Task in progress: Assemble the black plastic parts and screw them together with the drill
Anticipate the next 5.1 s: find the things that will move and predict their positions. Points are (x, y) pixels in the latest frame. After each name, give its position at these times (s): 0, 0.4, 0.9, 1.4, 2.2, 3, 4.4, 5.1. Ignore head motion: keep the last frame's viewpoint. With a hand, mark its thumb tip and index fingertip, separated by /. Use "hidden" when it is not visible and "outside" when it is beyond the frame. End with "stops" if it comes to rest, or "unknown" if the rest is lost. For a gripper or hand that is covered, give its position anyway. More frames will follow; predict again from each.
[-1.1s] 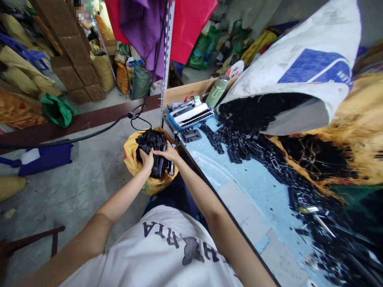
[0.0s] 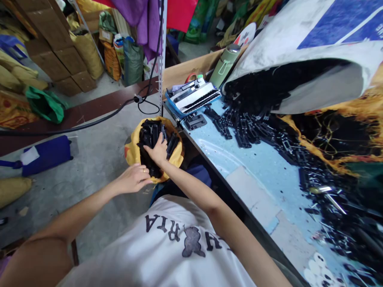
frayed yellow sack: (344, 132) (344, 132) (344, 132) (344, 132) (344, 132) (344, 132) (344, 132) outside
small black plastic link: hidden hidden hidden hidden hidden hidden (283, 166) (257, 181)
left hand: (150, 180)/(145, 182) (136, 177)/(134, 180) (144, 136)/(139, 136) unknown
right hand: (145, 147)/(163, 134) (149, 169)/(157, 169) (172, 151)/(176, 153) (196, 137)/(197, 142) (213, 162)/(209, 160) (279, 220)/(281, 217) (290, 221)/(285, 220) outside

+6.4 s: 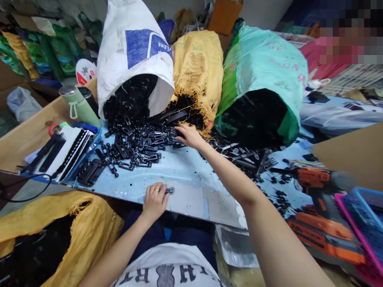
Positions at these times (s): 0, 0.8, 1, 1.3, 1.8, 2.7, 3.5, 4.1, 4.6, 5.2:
small black plastic link: (169, 191) (179, 188) (181, 189) (184, 190) (185, 184) hidden hidden hidden hidden (174, 209)
black plastic channel piece: hidden (191, 194) (191, 190) (193, 190) (192, 188) (184, 192) (178, 188) (180, 194) (178, 196) (190, 195)
long black plastic arm: hidden hidden hidden hidden hidden hidden (212, 177) (199, 207) (199, 206) (206, 205)
left hand: (166, 193)/(167, 186) (182, 193)/(183, 182) (184, 196)/(187, 186) (184, 195)/(188, 185) (185, 188)/(190, 177) (177, 191)/(183, 185) (184, 193)/(185, 185) (194, 216)/(189, 194) (192, 209)/(187, 194) (218, 173)/(219, 172)
right hand: (176, 139)/(174, 130) (194, 190)/(186, 178) (193, 198)/(186, 182) (196, 198)/(191, 181) (190, 198)/(194, 178) (244, 157)/(270, 148) (216, 186)/(215, 180) (200, 211)/(202, 205) (202, 208)/(204, 203) (210, 203)/(209, 198)

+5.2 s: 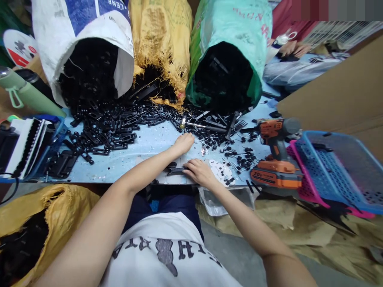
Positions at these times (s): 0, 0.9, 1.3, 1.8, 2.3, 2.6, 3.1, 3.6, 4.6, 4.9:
small black plastic link: (154, 181) (151, 173) (153, 175) hidden hidden hidden hidden hidden hidden hidden
black plastic channel piece: (168, 166) (161, 164) (162, 164) (165, 166) (167, 164) (165, 167) (165, 167) (184, 188) (153, 131) (153, 131)
long black plastic arm: (181, 171) (177, 172) (177, 172) (182, 169) (180, 165) (178, 169) (179, 170) (194, 185) hidden hidden
black plastic channel piece: hidden hidden hidden hidden hidden hidden hidden hidden (163, 161) (172, 154)
left hand: (192, 141)/(194, 141) (141, 160)/(145, 157) (146, 167)/(150, 161) (172, 176)/(169, 160) (167, 164)/(162, 163) (165, 158)/(158, 163) (165, 162)/(158, 166) (173, 179)/(179, 166) (135, 123)/(134, 117) (152, 148)/(155, 140)
right hand: (185, 168)/(186, 165) (180, 159)/(177, 159) (177, 161)/(176, 163) (178, 173)/(174, 162) (179, 171)/(189, 165) (175, 173)/(184, 168) (178, 177)/(186, 168) (182, 158)/(169, 150) (165, 162)/(159, 152) (170, 149)/(166, 141)

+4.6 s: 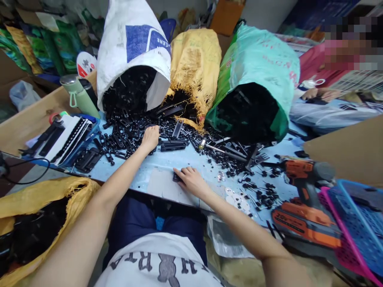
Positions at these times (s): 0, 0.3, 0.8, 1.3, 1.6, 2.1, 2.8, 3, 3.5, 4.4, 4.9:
small black plastic link: hidden (176, 162) (179, 163) (170, 168) (165, 171) (158, 174) (156, 176) (160, 175) (170, 190) (168, 186) hidden
black plastic channel piece: (178, 176) (189, 171) (184, 170) (182, 175) (183, 178) (178, 179) (176, 178) (181, 178) (183, 178) (176, 176) (181, 179)
long black plastic arm: hidden hidden hidden hidden hidden (197, 193) (197, 184) (199, 186) stops
left hand: (160, 135)/(160, 129) (174, 161)/(178, 155) (178, 165)/(181, 156) (180, 179)/(191, 175) (177, 177)/(185, 174) (186, 188)/(188, 177) (186, 188)/(186, 177) (195, 182)/(197, 171) (205, 153)/(205, 154) (165, 175)/(163, 173) (189, 191)/(186, 177)
right hand: (182, 178)/(178, 167) (190, 166)/(186, 157) (185, 172)/(184, 157) (226, 142)/(226, 136) (229, 133)/(236, 135) (195, 197)/(199, 194) (194, 187)/(197, 185) (196, 189)/(200, 186) (212, 162)/(209, 160) (192, 176)/(190, 179) (193, 190)/(190, 177)

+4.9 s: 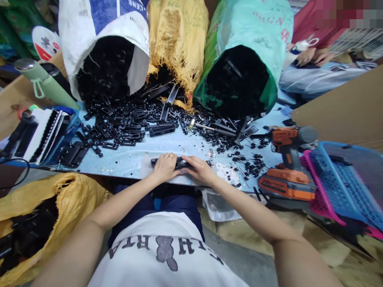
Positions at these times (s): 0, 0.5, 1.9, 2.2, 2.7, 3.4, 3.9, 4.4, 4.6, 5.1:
black plastic channel piece: (174, 163) (175, 166) (168, 157) (166, 135) (162, 136) stops
long black plastic arm: (190, 165) (189, 169) (175, 159) hidden hidden hidden hidden hidden hidden hidden
small black plastic link: hidden hidden hidden hidden hidden (157, 160) (161, 154) (155, 155) (165, 157) (167, 156)
black plastic channel piece: hidden hidden hidden hidden hidden (174, 91) (212, 84) (176, 161) (178, 158) (174, 160)
left hand: (182, 172)/(178, 160) (182, 174)/(180, 163) (173, 165)/(166, 150) (174, 141)/(171, 128) (130, 122)/(127, 119) (157, 163)/(155, 160) (164, 160)/(162, 150) (156, 157)/(159, 150) (164, 159)/(166, 151) (166, 159)/(170, 149)
right hand: (185, 171)/(181, 159) (187, 174)/(183, 162) (190, 146)/(186, 142) (176, 105)/(185, 97) (178, 101)/(184, 95) (177, 98)/(178, 98) (202, 90)/(208, 87) (177, 165)/(174, 152) (174, 158)/(171, 147) (175, 163)/(171, 148)

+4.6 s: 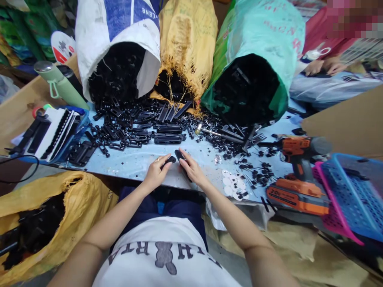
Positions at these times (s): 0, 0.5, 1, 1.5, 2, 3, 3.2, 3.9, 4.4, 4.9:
small black plastic link: (170, 160) (173, 160) (166, 158) (161, 162) (156, 166) (173, 180) (173, 180) (171, 175) (171, 178) hidden
black plastic channel piece: (183, 162) (180, 164) (177, 170) (175, 168) (176, 169) (186, 171) (186, 171) (181, 168) (181, 171) (172, 168)
long black plastic arm: hidden hidden hidden (226, 128) (195, 180) (203, 179) (202, 181) (208, 181) stops
left hand: (169, 163)/(171, 154) (172, 163)/(176, 153) (171, 166)/(178, 156) (174, 170)/(175, 164) (186, 184)/(182, 167) (200, 158)/(200, 150) (201, 141)/(203, 143) (161, 162)/(164, 166) (170, 162)/(171, 162) (170, 173)/(165, 173)
right hand: (179, 162)/(176, 150) (180, 167)/(177, 152) (195, 148)/(194, 138) (225, 135)/(222, 130) (189, 183)/(193, 179) (198, 183)/(200, 178) (204, 172)/(203, 168) (202, 154)/(202, 153) (197, 173)/(193, 173) (175, 174)/(171, 162)

